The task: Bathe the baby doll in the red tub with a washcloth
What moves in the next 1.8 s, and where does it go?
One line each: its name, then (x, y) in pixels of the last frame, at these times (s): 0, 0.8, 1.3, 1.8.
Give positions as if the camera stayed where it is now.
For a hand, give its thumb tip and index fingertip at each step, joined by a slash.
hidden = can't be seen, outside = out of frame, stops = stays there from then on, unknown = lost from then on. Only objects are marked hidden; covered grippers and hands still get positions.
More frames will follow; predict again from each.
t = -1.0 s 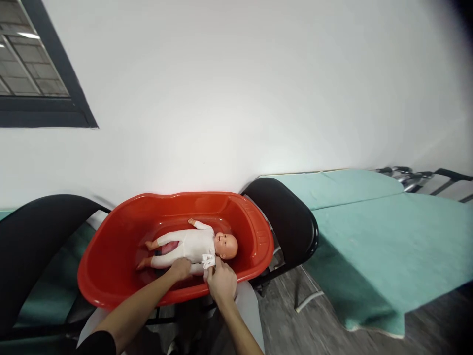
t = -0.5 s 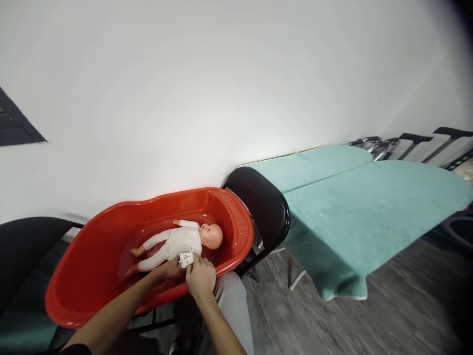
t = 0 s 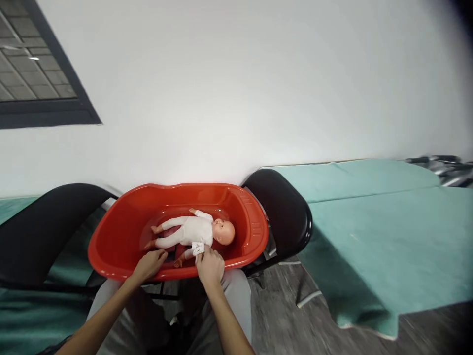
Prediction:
white patterned washcloth: (198, 249) (203, 247) (226, 228) (231, 227)
right hand: (203, 253)/(204, 248) (206, 249)/(210, 247) (227, 228)/(227, 227) (229, 225)/(232, 227)

